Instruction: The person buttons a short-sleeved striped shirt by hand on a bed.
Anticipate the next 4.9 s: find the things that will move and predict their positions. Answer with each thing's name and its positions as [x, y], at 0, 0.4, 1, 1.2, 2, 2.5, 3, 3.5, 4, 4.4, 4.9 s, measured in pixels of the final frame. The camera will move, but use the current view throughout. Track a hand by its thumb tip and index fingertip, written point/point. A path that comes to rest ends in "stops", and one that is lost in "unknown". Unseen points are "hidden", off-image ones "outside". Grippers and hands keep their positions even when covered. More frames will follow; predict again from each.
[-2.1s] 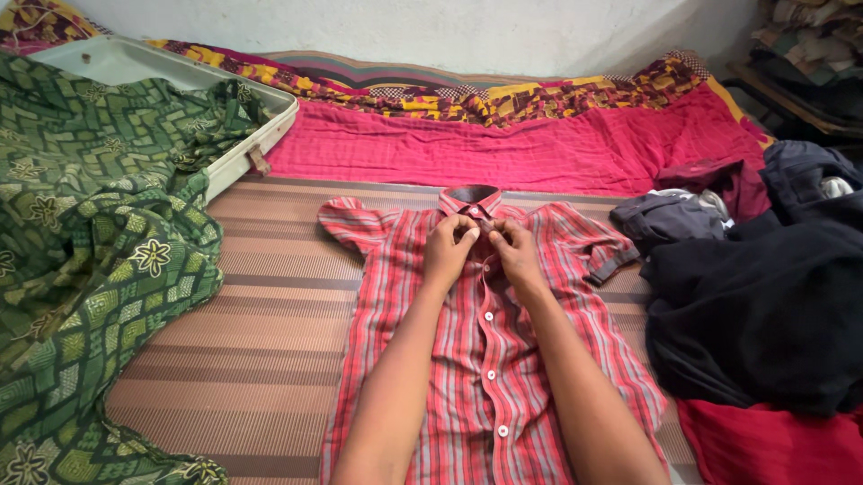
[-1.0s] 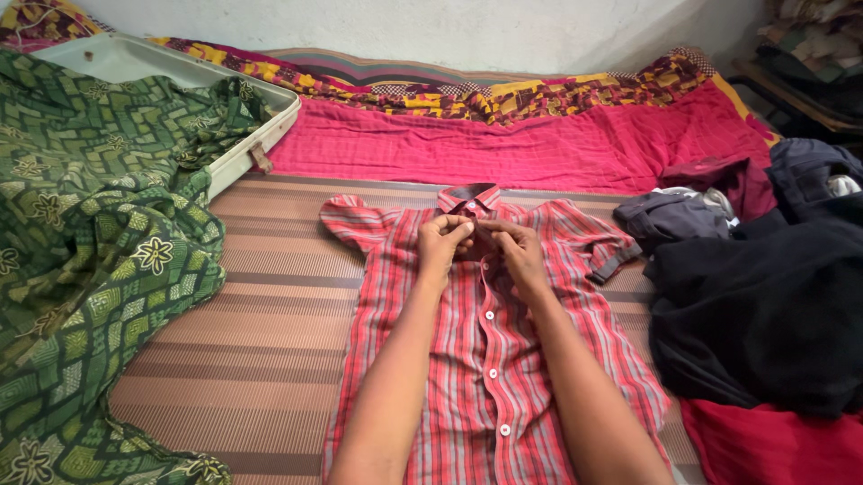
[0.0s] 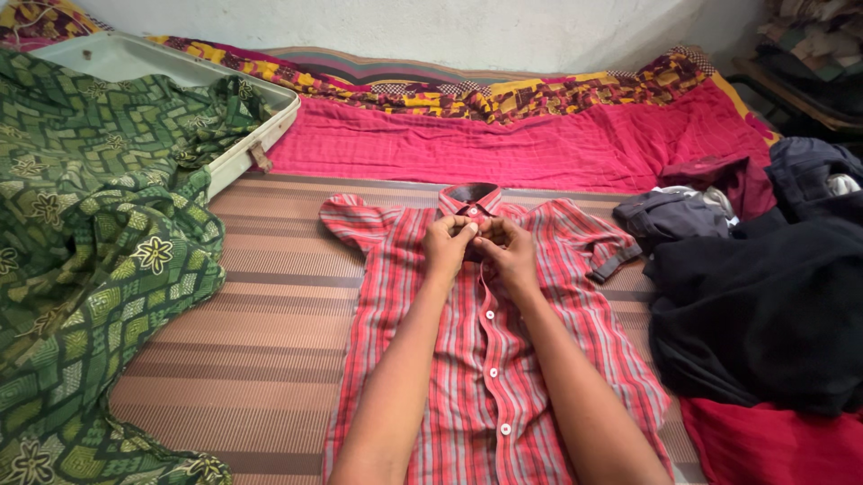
red striped short-sleeved shirt: [489, 342] [489, 341] [486, 336] [484, 328] [456, 314] [471, 314] [477, 327] stops
left hand: [474, 225]/[474, 222] [473, 227]/[469, 213] [449, 226]/[442, 225] [451, 234]/[435, 210] [457, 215]/[449, 207] [617, 432]/[633, 350] [620, 397]/[622, 340] [323, 208]/[304, 185] [371, 215]/[354, 204] [343, 208]/[331, 223] [356, 195]/[362, 184]
right hand: [476, 239]/[481, 229] [484, 233]/[482, 228] [533, 233]/[531, 229] [507, 247]/[525, 222] [583, 236]/[604, 232] [623, 199]/[626, 184] [612, 209]/[615, 198] [518, 233]/[521, 207] stops

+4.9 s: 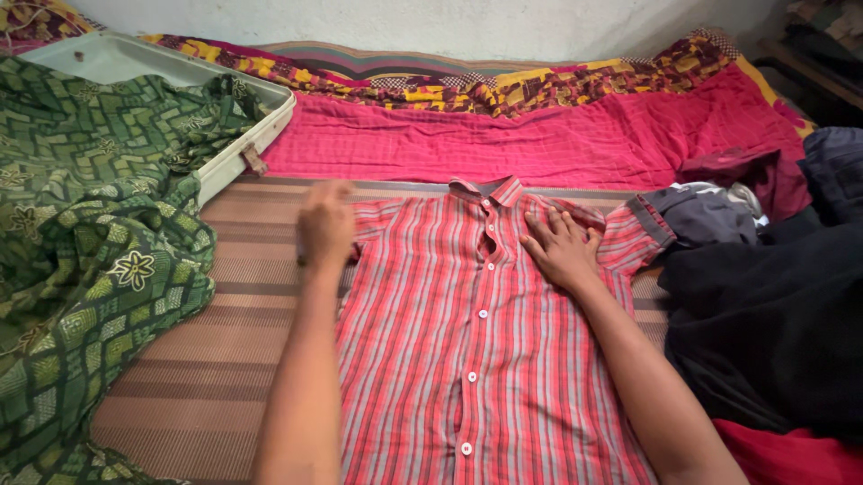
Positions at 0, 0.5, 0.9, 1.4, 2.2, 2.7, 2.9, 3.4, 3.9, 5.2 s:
red striped short-sleeved shirt: [480, 342] [480, 340] [476, 334] [466, 327] [459, 346] [456, 351] [454, 352] [458, 359] [463, 354] [466, 357]
left hand: [343, 206]/[350, 194] [415, 250]/[393, 210] [417, 243]/[379, 204] [390, 239]/[367, 207] outside [524, 405]/[555, 407] [530, 414]/[569, 417] [551, 458]/[577, 449] outside outside
right hand: [524, 242]/[530, 215] [523, 246]/[532, 215] [530, 229]/[536, 210] [518, 254]/[520, 217] [651, 418]/[638, 394] [575, 477]/[595, 423] outside/[614, 417] outside/[636, 477] outside outside

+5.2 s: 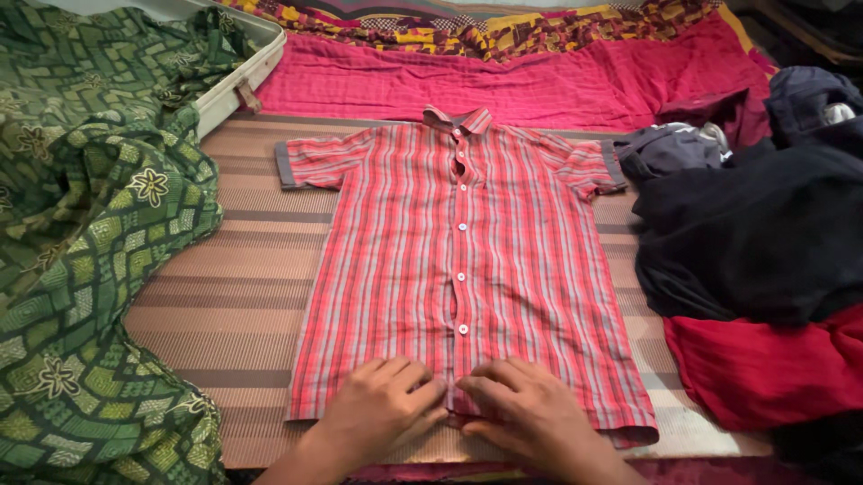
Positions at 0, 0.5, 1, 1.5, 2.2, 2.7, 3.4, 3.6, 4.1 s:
red striped short-sleeved shirt: [461, 252] [460, 253] [459, 254] [457, 257] [458, 262] [462, 267] stops
left hand: [441, 414]/[434, 386] [435, 415]/[437, 396] [445, 433]/[443, 411] [392, 431]/[397, 404] [497, 421]/[510, 374] [524, 437]/[549, 381] [492, 273]/[481, 231] [497, 273]/[485, 226] [440, 211]/[425, 173]
right hand: [468, 432]/[464, 385] [483, 407]/[471, 386] [482, 426]/[458, 392] [458, 441]/[455, 411] [549, 369]/[536, 327] [559, 329]/[563, 281] [472, 220]/[494, 188] [532, 213]/[564, 184] [491, 200]/[498, 173]

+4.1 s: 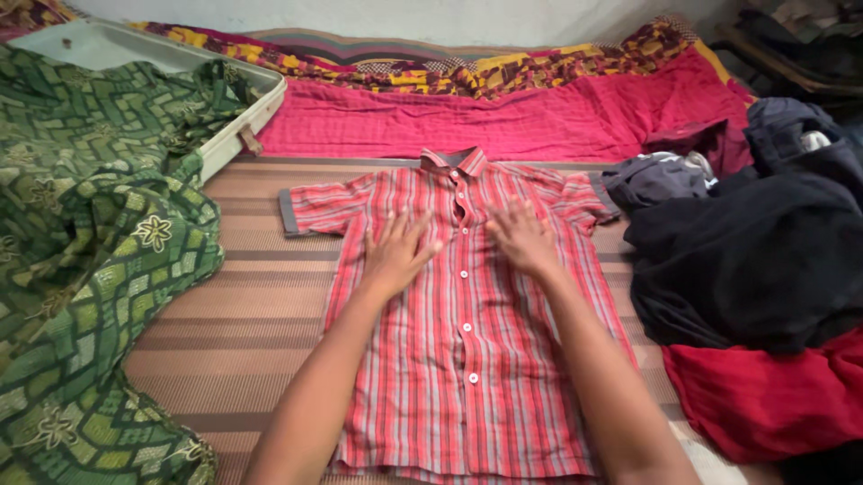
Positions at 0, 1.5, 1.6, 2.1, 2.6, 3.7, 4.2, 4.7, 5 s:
left hand: [444, 242]/[428, 206] [413, 253]/[401, 230] [443, 257]/[434, 227] [413, 253]/[382, 219] [446, 268]/[430, 232] [429, 260]/[407, 222] [453, 274]/[435, 228] [407, 248]/[365, 213] [431, 260]/[414, 225]
right hand: [493, 229]/[499, 203] [503, 228]/[510, 205] [492, 234]/[495, 209] [513, 236]/[536, 208] [473, 252]/[478, 220] [521, 232]/[547, 207] [481, 237]/[489, 207] [535, 229]/[562, 208] [510, 227]/[527, 201]

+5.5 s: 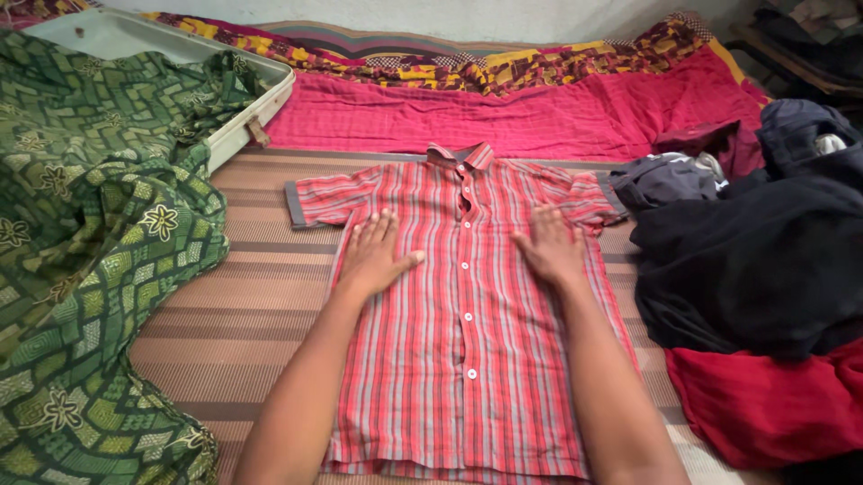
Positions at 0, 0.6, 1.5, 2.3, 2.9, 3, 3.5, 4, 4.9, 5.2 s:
left hand: [425, 255]/[394, 212] [444, 257]/[428, 219] [437, 262]/[410, 218] [437, 263]/[409, 219] [437, 263]/[409, 218] [436, 262]/[409, 218] [437, 263]/[409, 218] [437, 262]/[409, 219] stops
right hand: [514, 232]/[539, 206] [472, 237]/[485, 209] [516, 223]/[561, 192] [533, 227]/[581, 204] [473, 249]/[504, 211] [501, 239]/[540, 206] [484, 232]/[516, 195] [496, 233]/[535, 205] [476, 241]/[507, 208] [538, 227]/[579, 207]

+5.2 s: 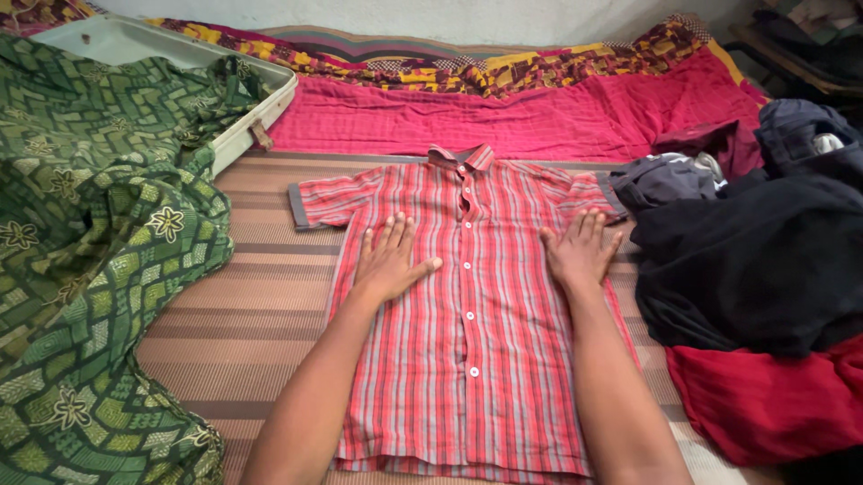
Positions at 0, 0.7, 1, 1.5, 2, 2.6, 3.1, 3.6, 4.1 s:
left hand: [440, 261]/[406, 217] [439, 262]/[406, 219] [439, 262]/[407, 218] [439, 263]/[407, 219] [404, 248]/[369, 208] [458, 272]/[435, 227] [426, 250]/[397, 204] [433, 262]/[414, 220] [452, 250]/[421, 206]
right hand: [540, 227]/[582, 208] [477, 245]/[508, 211] [540, 230]/[581, 210] [460, 252]/[472, 218] [521, 230]/[553, 208] stops

